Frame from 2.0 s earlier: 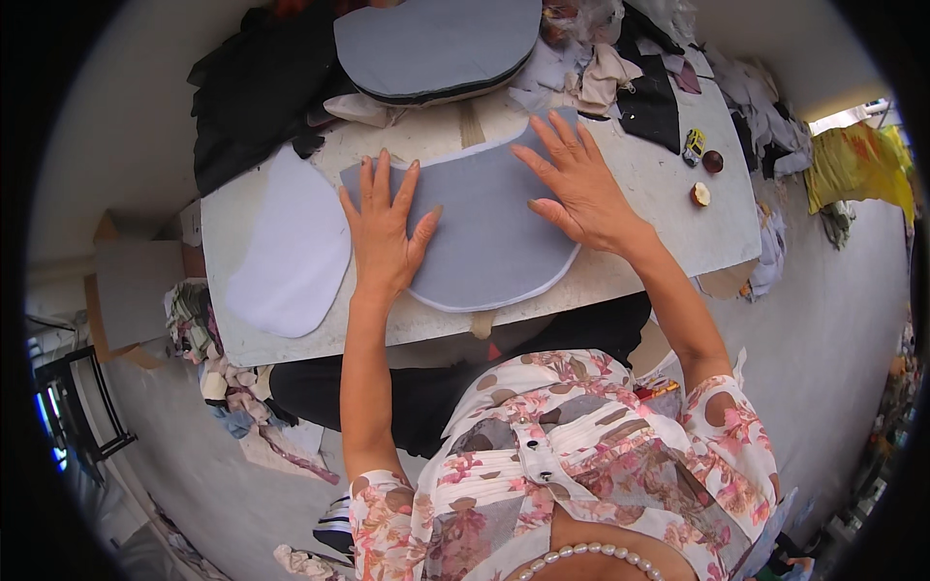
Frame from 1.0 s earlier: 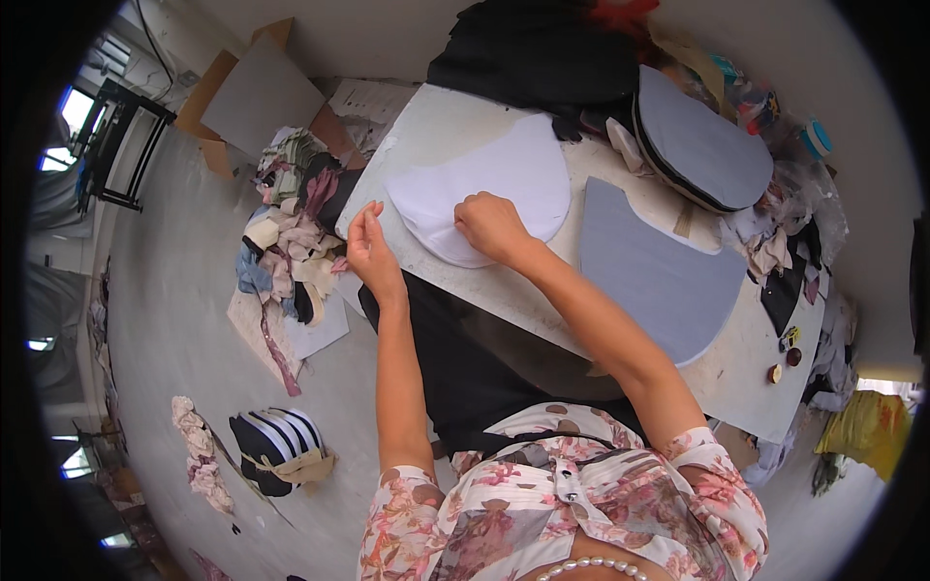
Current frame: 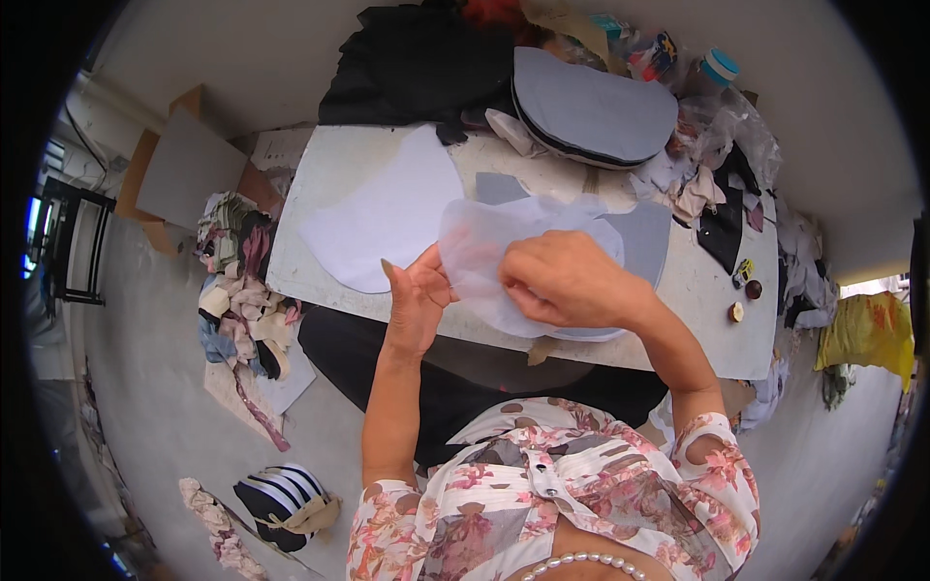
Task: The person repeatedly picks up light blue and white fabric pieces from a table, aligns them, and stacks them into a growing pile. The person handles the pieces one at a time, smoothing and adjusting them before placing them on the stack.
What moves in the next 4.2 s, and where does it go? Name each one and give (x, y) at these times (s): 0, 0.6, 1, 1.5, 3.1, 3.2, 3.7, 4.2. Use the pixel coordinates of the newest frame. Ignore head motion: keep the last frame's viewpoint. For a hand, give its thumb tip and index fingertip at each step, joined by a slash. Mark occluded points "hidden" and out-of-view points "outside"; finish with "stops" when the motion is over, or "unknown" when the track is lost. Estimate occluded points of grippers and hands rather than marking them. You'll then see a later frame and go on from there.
thin white fabric piece: (523, 254) (492, 303) (565, 292) (562, 275) (557, 269) stops
left hand: (391, 259)/(458, 227) (447, 283)/(454, 270) (451, 226)/(453, 228) (482, 199)/(475, 203) (467, 214)/(457, 182) (460, 215)/(452, 186) (447, 230)/(444, 204) (428, 233)/(424, 215)
right hand: (515, 286)/(519, 280) (560, 264)/(548, 243) (672, 277)/(679, 261) (660, 235)/(661, 243) (722, 315)/(742, 300) (714, 310)/(731, 284) (761, 556)/(716, 518) (570, 127)/(574, 123)

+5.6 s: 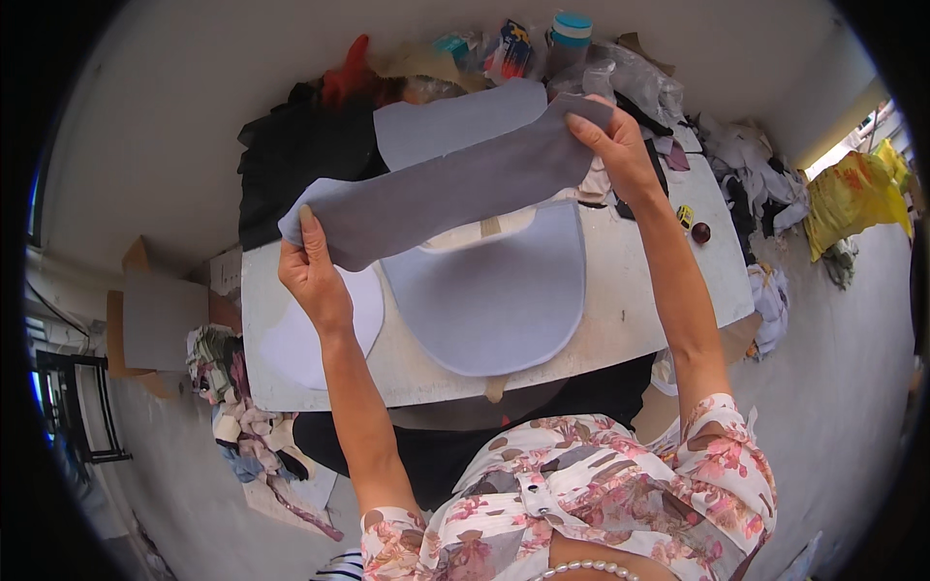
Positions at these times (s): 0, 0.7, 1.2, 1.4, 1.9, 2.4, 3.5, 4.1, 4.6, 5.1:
blue-grey fabric piece: (448, 192) (488, 312) (493, 306) (495, 307) (493, 307) (485, 306) stops
thin white fabric piece: (308, 337) (308, 337) (308, 337) (308, 337) (308, 337) (308, 337) (308, 337) (323, 312) (365, 224) (415, 324)
left hand: (309, 219)/(321, 203) (359, 297)/(368, 284) (396, 263)/(388, 280) (399, 261)/(391, 268) (398, 259)/(388, 267) (398, 262)/(384, 264) (373, 319)/(360, 297) (280, 368)/(269, 358) (310, 361)/(287, 351) (331, 339)/(372, 310)
right hand: (567, 120)/(559, 117) (609, 220)/(596, 214) (560, 219)/(571, 208) (561, 220)/(574, 209) (556, 231)/(546, 216) (567, 322)/(569, 323) (394, 303)/(394, 292) (332, 344)/(336, 342) (414, 164)/(402, 177) (439, 362)/(441, 352)

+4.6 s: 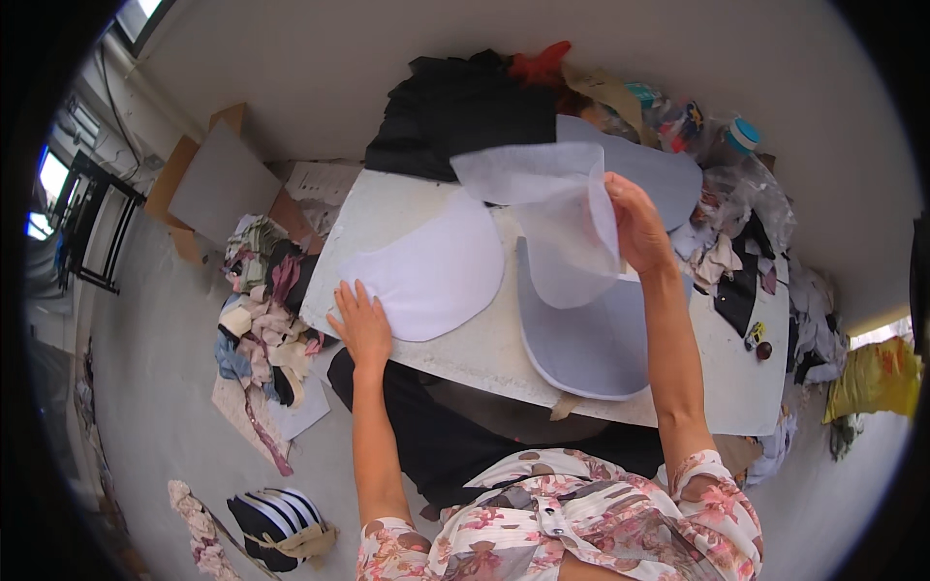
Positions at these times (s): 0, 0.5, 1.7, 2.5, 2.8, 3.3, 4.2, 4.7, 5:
thin white fabric piece: (555, 211) (557, 319) (590, 341) (603, 331) stops
blue-grey fabric piece: (647, 171) (647, 171) (647, 171) (647, 171) (647, 171) (629, 177) (635, 228) (633, 325) (621, 339)
left hand: (375, 304)/(355, 284) (468, 295)/(507, 288) (515, 265)/(513, 268) (551, 301)/(545, 263) (552, 301)/(545, 261) (543, 218)/(554, 223) (511, 183)/(520, 174) (508, 259)/(519, 246) (510, 269)/(520, 263)
right hand: (612, 185)/(591, 189) (544, 362)/(551, 354) (673, 307)/(674, 311) (631, 317)/(649, 278) (642, 293)/(659, 265) (598, 193)/(602, 191) (719, 224)/(712, 218) (740, 297)/(726, 283) (725, 308)/(712, 298)

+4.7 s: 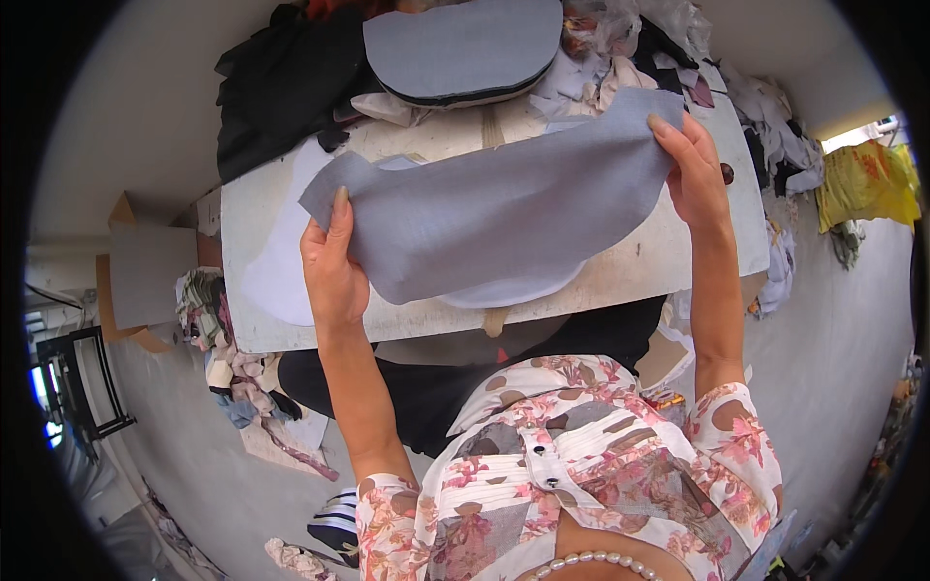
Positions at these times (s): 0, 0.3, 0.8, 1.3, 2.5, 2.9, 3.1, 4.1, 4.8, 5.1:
thin white fabric piece: (286, 247) (286, 247) (286, 247) (286, 247) (304, 239) (293, 258) (296, 158) (407, 286) (492, 251) (498, 227)
left hand: (336, 205)/(347, 182) (356, 209)/(369, 195) (388, 181)/(377, 203) (386, 183)/(359, 175) (251, 325)/(253, 313) (292, 288)/(268, 284) (291, 289)/(268, 284) (358, 300)/(362, 286) (386, 203)/(391, 207) (393, 187)/(387, 196)
right hand: (657, 120)/(633, 108) (643, 140)/(624, 133) (578, 140)/(599, 145) (573, 138)/(592, 106) (317, 270)/(320, 267) (304, 231)/(314, 235) (360, 74)/(354, 94) (476, 221)/(456, 202) (587, 165)/(589, 162) (584, 153)/(595, 158)

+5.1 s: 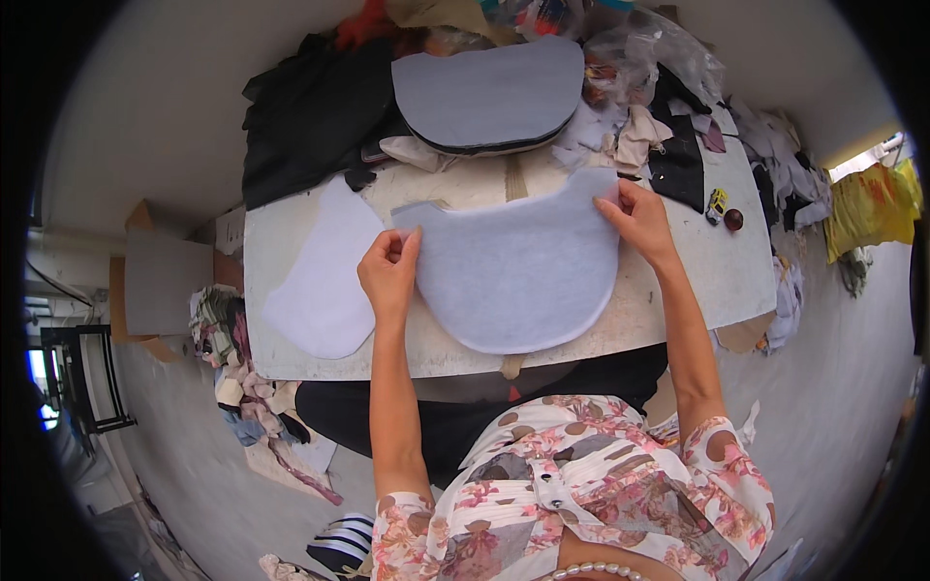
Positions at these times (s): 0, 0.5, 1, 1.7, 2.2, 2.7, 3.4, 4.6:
blue-grey fabric piece: (490, 94) (490, 94) (490, 94) (464, 146) (484, 187) (517, 238) (508, 277) (455, 330)
left hand: (415, 233)/(409, 240) (439, 242)/(410, 211) (467, 258)/(440, 218) (409, 138)/(426, 137) (385, 159)/(381, 146) (322, 219)/(338, 199) (402, 222)/(400, 241) (444, 263)/(418, 226)
right hand: (598, 203)/(608, 207) (576, 218)/(592, 164) (546, 198)/(552, 159) (504, 203)/(492, 191) (579, 134)/(567, 121) (664, 138)/(637, 123) (598, 194)/(600, 184) (514, 221)/(514, 188)

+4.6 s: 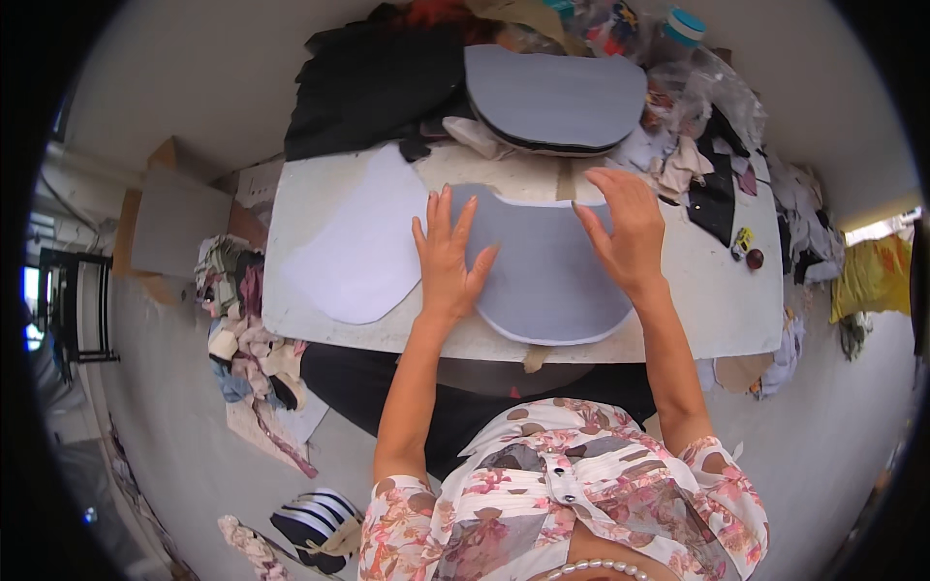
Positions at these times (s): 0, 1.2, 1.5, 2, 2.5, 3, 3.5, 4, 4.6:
thin white fabric piece: (357, 244) (440, 142) (477, 217) (433, 334) (547, 318) (542, 280) (552, 286) (551, 279) (549, 273)
left hand: (492, 247)/(473, 206) (329, 286)/(308, 273) (335, 271)/(394, 240) (409, 318)/(409, 306) (426, 249)/(428, 249) (465, 234)/(464, 234) (445, 244)/(450, 244) (458, 209)/(451, 216) (456, 205)/(448, 212)
right hand: (570, 219)/(576, 189) (496, 106)/(480, 116) (512, 248)/(509, 238) (489, 291)/(472, 269) (649, 252)/(644, 249) (609, 248)/(620, 195) (665, 246)/(658, 245) (647, 220)/(655, 230) (641, 215)/(652, 218)

